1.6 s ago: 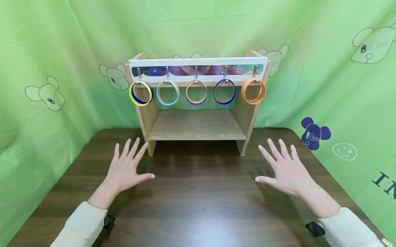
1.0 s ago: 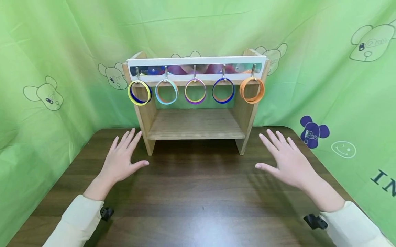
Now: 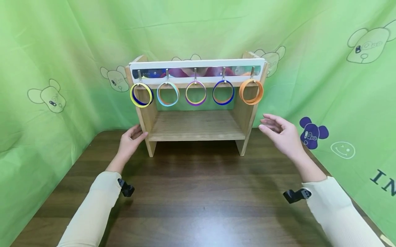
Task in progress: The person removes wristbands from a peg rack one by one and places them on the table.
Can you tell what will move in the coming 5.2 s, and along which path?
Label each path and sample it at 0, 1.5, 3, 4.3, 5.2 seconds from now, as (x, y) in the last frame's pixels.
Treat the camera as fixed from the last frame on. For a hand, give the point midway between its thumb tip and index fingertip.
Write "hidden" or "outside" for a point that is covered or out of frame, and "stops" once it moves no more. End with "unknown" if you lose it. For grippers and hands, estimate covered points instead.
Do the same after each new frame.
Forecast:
orange wristband: (252, 93) (252, 93) (256, 89) (205, 149) (182, 167)
left hand: (154, 128) (158, 135) stops
right hand: (272, 121) (271, 103) (272, 95) (223, 151) (200, 167)

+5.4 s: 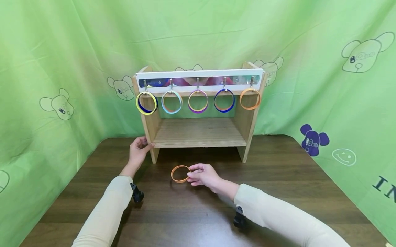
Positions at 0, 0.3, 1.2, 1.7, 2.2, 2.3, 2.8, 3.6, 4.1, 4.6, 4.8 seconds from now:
right hand: (199, 173) (196, 173) (195, 176) (195, 176) (195, 176) (195, 176) (200, 170) (218, 147) (239, 132) (260, 117) (266, 112)

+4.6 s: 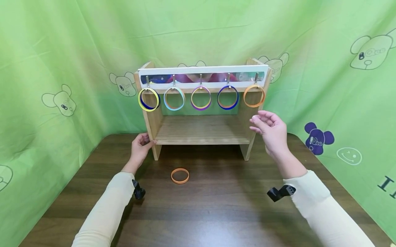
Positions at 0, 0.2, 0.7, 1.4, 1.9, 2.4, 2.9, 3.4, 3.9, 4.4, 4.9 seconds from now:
orange wristband: (254, 96) (254, 96) (254, 96) (255, 97) (257, 96) (259, 92) (259, 90) (248, 105) (230, 127) (215, 148) (207, 165)
right hand: (264, 115) (270, 110) (271, 105) (271, 102) (273, 101) (277, 97) (277, 95) (267, 109) (252, 129) (235, 148) (226, 164)

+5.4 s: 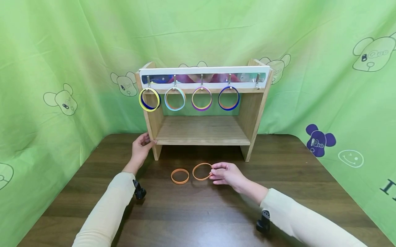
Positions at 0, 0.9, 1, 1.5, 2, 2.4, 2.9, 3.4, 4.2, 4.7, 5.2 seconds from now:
right hand: (222, 170) (218, 172) (218, 172) (217, 173) (217, 174) (217, 174) (220, 166) (225, 147) (245, 112) (246, 106) (246, 104)

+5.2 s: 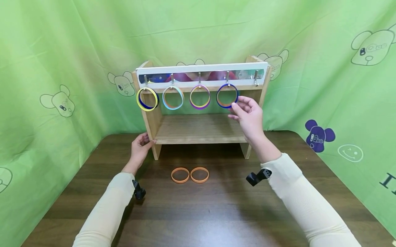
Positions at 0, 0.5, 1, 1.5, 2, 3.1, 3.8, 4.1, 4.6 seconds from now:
dark blue wristband: (227, 96) (228, 96) (230, 92) (228, 102) (226, 123) (224, 156) (222, 168) (221, 173) (220, 174)
right hand: (244, 101) (245, 100) (248, 96) (248, 105) (247, 124) (242, 155) (240, 168) (239, 173) (238, 174)

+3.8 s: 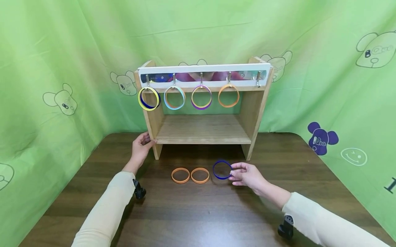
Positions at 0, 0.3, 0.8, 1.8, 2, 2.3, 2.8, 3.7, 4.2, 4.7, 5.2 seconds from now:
right hand: (241, 170) (240, 174) (239, 176) (237, 175) (237, 175) (238, 176) (242, 169) (247, 127) (249, 108) (244, 102) (245, 101)

